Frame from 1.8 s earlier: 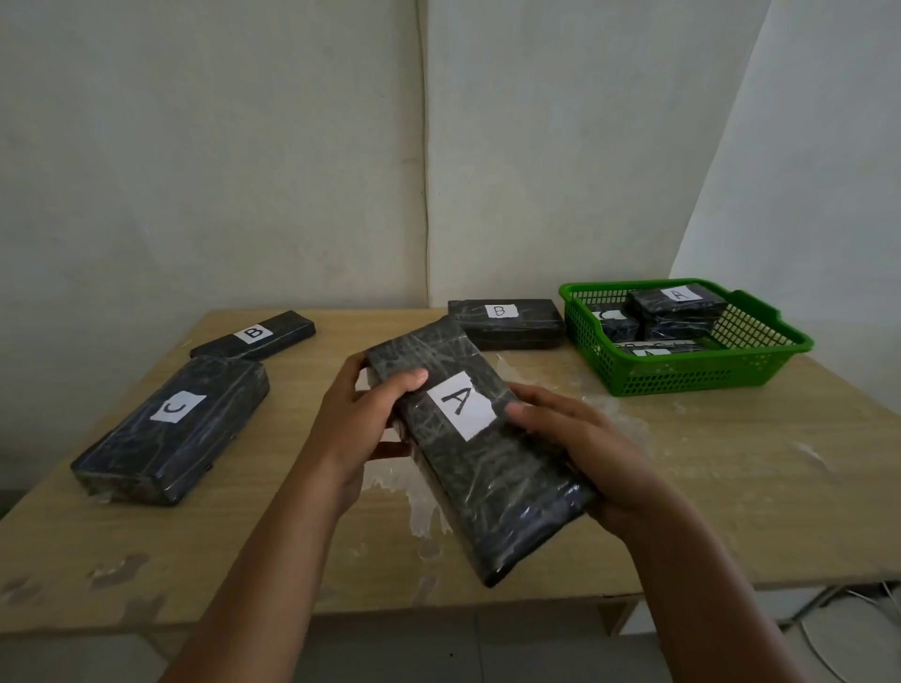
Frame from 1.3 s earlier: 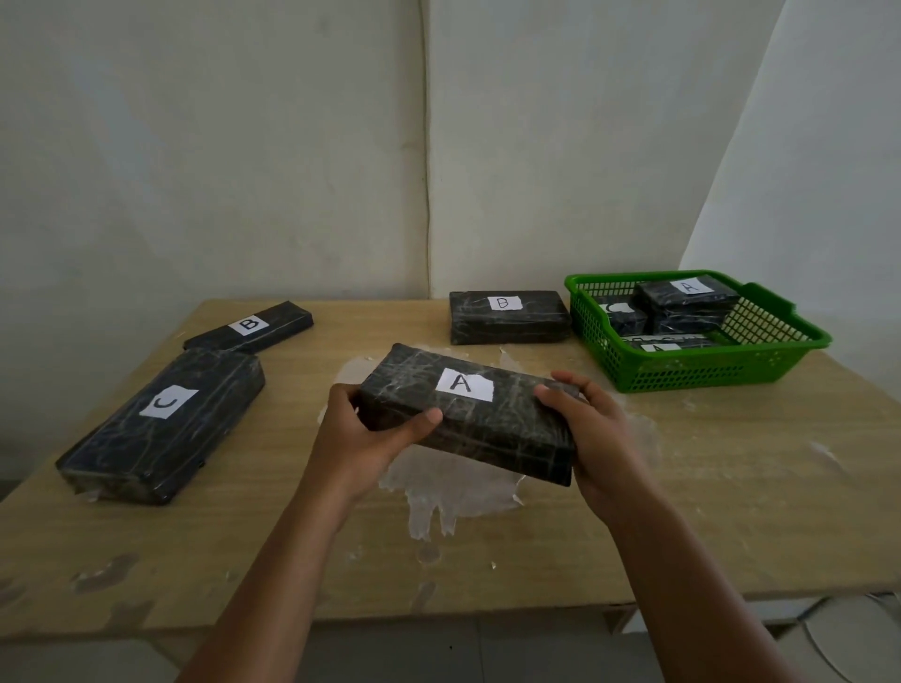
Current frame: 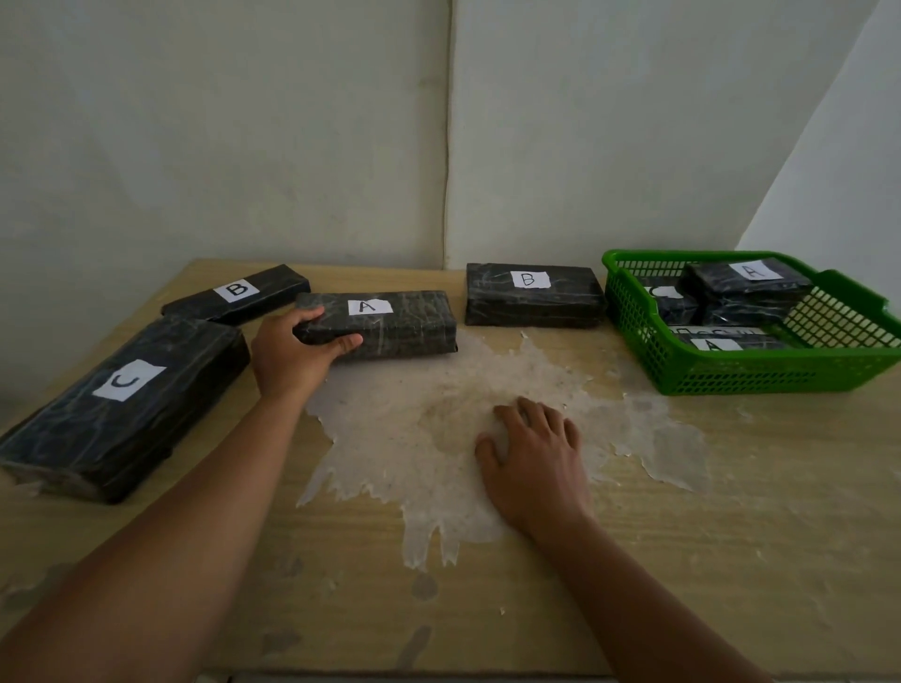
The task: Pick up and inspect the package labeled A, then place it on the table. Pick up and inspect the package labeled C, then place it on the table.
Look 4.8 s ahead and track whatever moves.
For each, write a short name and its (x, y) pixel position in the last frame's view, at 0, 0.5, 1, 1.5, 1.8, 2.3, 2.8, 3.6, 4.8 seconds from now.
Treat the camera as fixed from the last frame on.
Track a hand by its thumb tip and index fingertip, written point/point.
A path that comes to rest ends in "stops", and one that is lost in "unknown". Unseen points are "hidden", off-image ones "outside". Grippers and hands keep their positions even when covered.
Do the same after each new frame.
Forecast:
black wrapped package labeled A: (377, 324) (364, 305) (373, 289) (381, 283) (383, 281) (346, 312) stops
black wrapped package labeled C: (127, 404) (127, 404) (127, 404) (127, 404) (127, 404) (127, 404) (127, 404) (304, 442) (431, 599)
left hand: (361, 335)/(322, 310) (383, 334)/(362, 305) (385, 319)/(370, 297) (394, 312)/(378, 292) (394, 312)/(379, 292) (361, 343)/(349, 330) (232, 405)/(212, 377) (327, 497)/(273, 394) (447, 421)/(415, 376)
right hand: (482, 430)/(498, 401) (480, 430)/(497, 401) (478, 429)/(495, 399) (479, 427)/(494, 399) (479, 428)/(496, 400) (480, 431)/(496, 406) (486, 449)/(497, 426) (364, 425)/(401, 403) (505, 413)/(524, 392)

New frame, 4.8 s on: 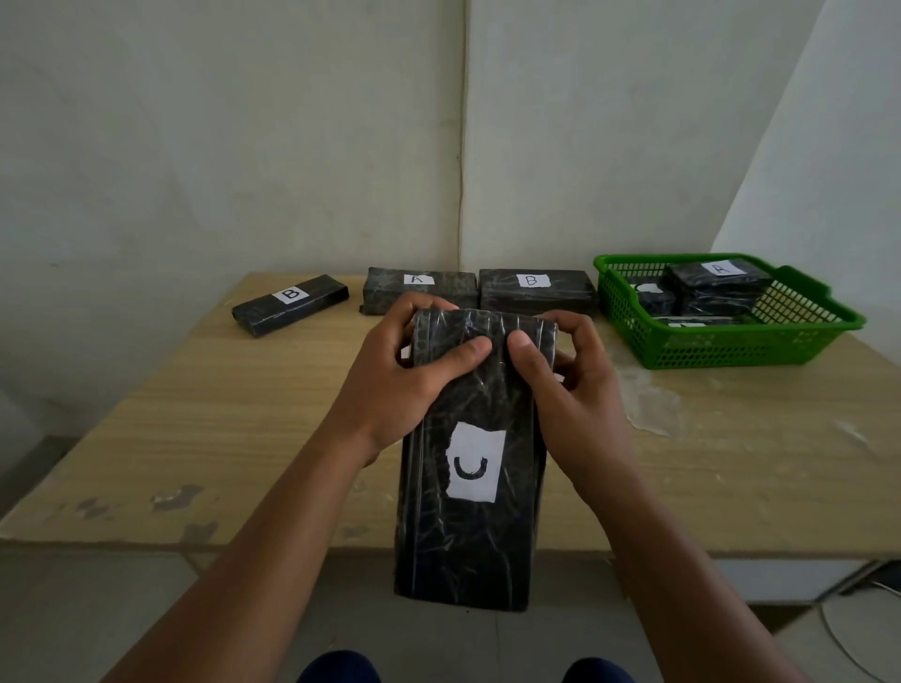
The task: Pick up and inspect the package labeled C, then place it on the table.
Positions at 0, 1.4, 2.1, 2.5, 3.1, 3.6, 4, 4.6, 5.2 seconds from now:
black wrapped package labeled C: (473, 459) (515, 348) (496, 280) (477, 269) (477, 270) (486, 287) (484, 367) (482, 417) (484, 364)
left hand: (481, 343)/(458, 320) (508, 397)/(466, 320) (489, 360)/(456, 288) (469, 334)/(464, 283) (487, 371)/(479, 287) (495, 336)/(462, 266) (491, 280)/(458, 271) (493, 306)/(483, 283) (494, 309)/(498, 272)
right hand: (517, 336)/(528, 325) (548, 311)/(526, 336) (513, 369)/(517, 333) (528, 329)/(523, 279) (500, 348)/(519, 277) (522, 320)/(524, 293) (492, 346)/(513, 268) (513, 308)/(511, 275) (517, 309)/(519, 265)

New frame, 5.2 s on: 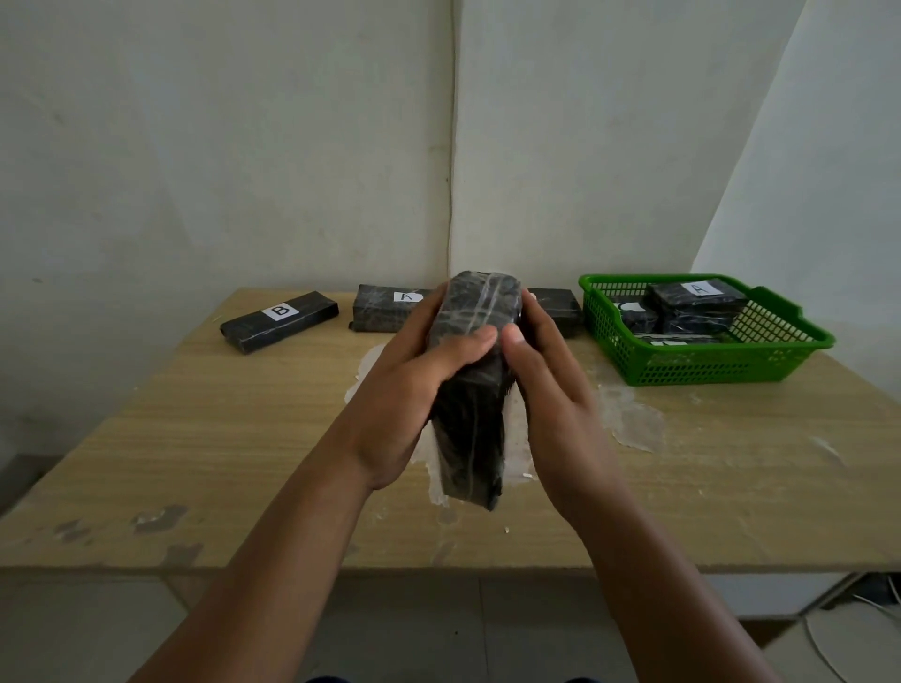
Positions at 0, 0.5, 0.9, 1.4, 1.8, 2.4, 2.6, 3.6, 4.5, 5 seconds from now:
black wrapped package labeled C: (473, 383) (500, 391) (516, 378) (485, 363) (491, 388) (505, 331) (505, 316) (505, 396) (493, 388) (489, 402)
left hand: (483, 331)/(486, 295) (487, 328)/(496, 313) (523, 391)/(495, 284) (477, 358)/(446, 276) (491, 357)/(495, 302) (500, 384)/(475, 274) (498, 391)/(466, 269) (491, 329)/(482, 306) (502, 383)/(485, 288) (486, 347)/(496, 321)
right hand: (505, 332)/(506, 288) (511, 332)/(511, 321) (537, 307)/(543, 307) (496, 360)/(498, 293) (523, 348)/(525, 340) (517, 368)/(533, 300) (513, 380)/(536, 300) (524, 321)/(532, 304) (526, 333)/(507, 291) (506, 333)/(492, 316)

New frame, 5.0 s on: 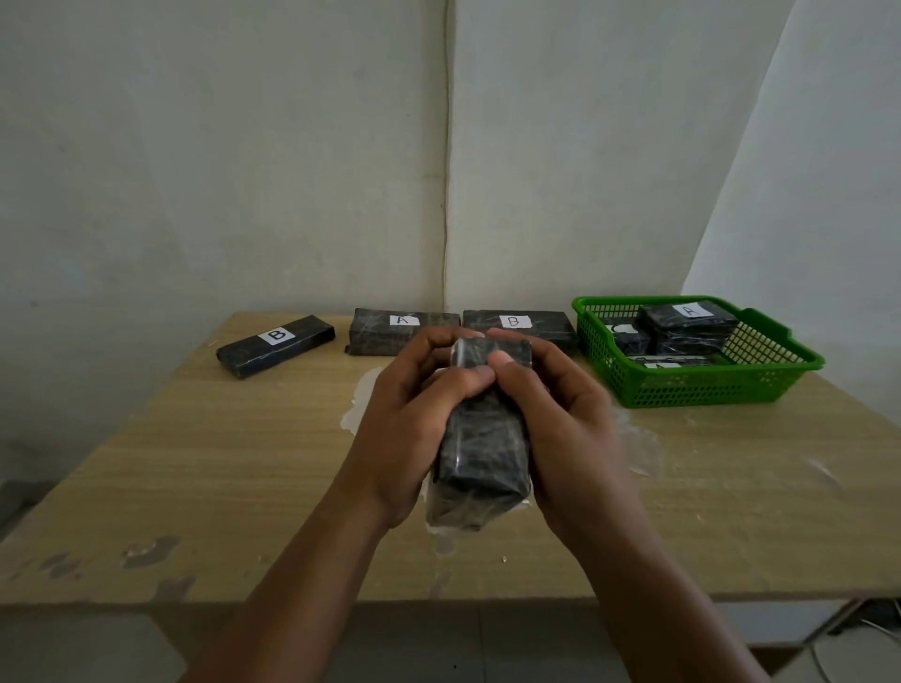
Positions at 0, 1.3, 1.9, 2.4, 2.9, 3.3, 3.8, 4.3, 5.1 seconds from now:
black wrapped package labeled C: (483, 432) (490, 397) (497, 455) (482, 486) (502, 449) (473, 373) (509, 325) (501, 360) (506, 377)
left hand: (479, 378)/(489, 351) (489, 412)/(458, 296) (500, 356)/(459, 297) (457, 339)/(469, 327) (486, 400)/(479, 381) (443, 335)/(450, 339) (483, 395)/(465, 337) (474, 359)/(455, 314) (476, 379)/(412, 329)
right hand: (499, 363)/(485, 346) (505, 392)/(519, 321) (514, 353)/(534, 351) (514, 345)/(507, 342) (554, 313)/(554, 330) (497, 451)/(506, 390) (555, 383)/(533, 348) (496, 422)/(532, 324) (627, 369)/(549, 377)

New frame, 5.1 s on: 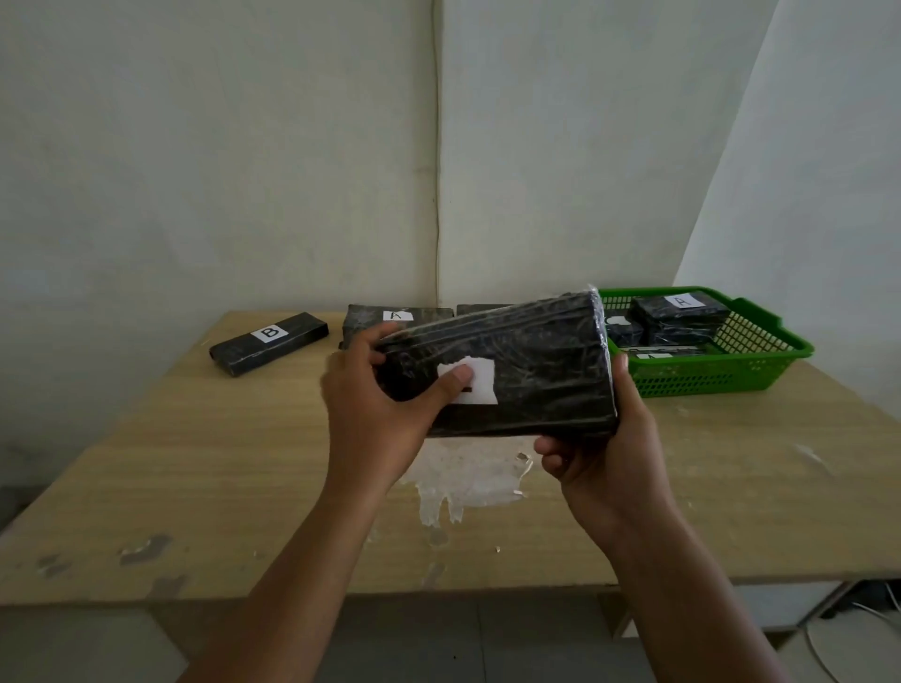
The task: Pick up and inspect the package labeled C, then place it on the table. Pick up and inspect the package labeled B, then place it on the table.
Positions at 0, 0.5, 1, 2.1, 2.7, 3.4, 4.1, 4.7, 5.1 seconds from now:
black wrapped package labeled C: (496, 369) (490, 390) (486, 402) (400, 360) (395, 357) (396, 357) (388, 361) stops
slim black package labeled B: (269, 342) (269, 342) (269, 342) (269, 342) (269, 342) (269, 342) (269, 342) (268, 341) (247, 374)
left hand: (466, 371)/(402, 323) (420, 349)/(393, 316) (473, 449)/(440, 365) (385, 380)/(360, 345) (370, 379)/(345, 354) (373, 384)/(329, 340) (288, 406)/(280, 392) (262, 369)/(230, 349) (258, 407)/(213, 393)
right hand: (616, 358)/(538, 368) (615, 386)/(560, 400) (579, 385)/(555, 411) (503, 446)/(522, 417) (502, 446)/(522, 419) (503, 447)/(522, 420) (375, 461)/(390, 437) (326, 444)/(345, 430) (327, 447)/(349, 427)

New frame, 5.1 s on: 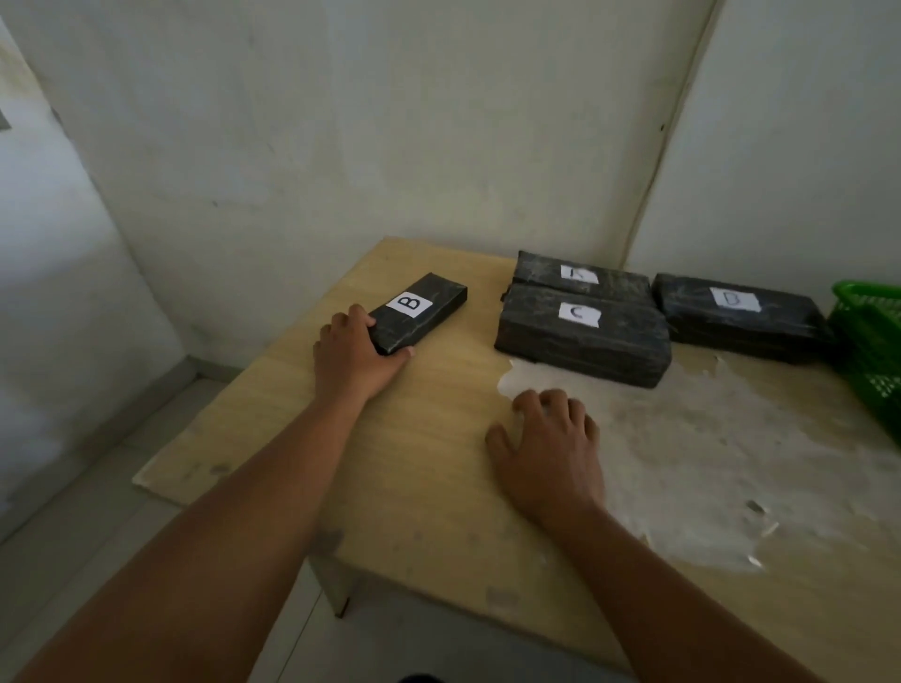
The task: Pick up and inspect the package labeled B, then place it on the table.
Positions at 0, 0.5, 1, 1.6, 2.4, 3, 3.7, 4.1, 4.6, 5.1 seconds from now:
slim black package labeled B: (410, 314) (465, 419) (658, 504) outside (882, 520) (881, 401) (834, 466) (844, 522) (830, 610) (812, 647)
left hand: (414, 352)/(372, 327) (451, 491)/(400, 440) (639, 558)/(589, 472) (820, 504)/(767, 458) outside/(830, 500) outside/(794, 411) (877, 443)/(780, 295) outside (877, 395)/outside outside
right hand: (493, 423)/(515, 402) (538, 454)/(552, 420) (751, 466)/(783, 408) (890, 532)/(892, 517) outside outside/(862, 509) outside/(895, 581) outside outside outside

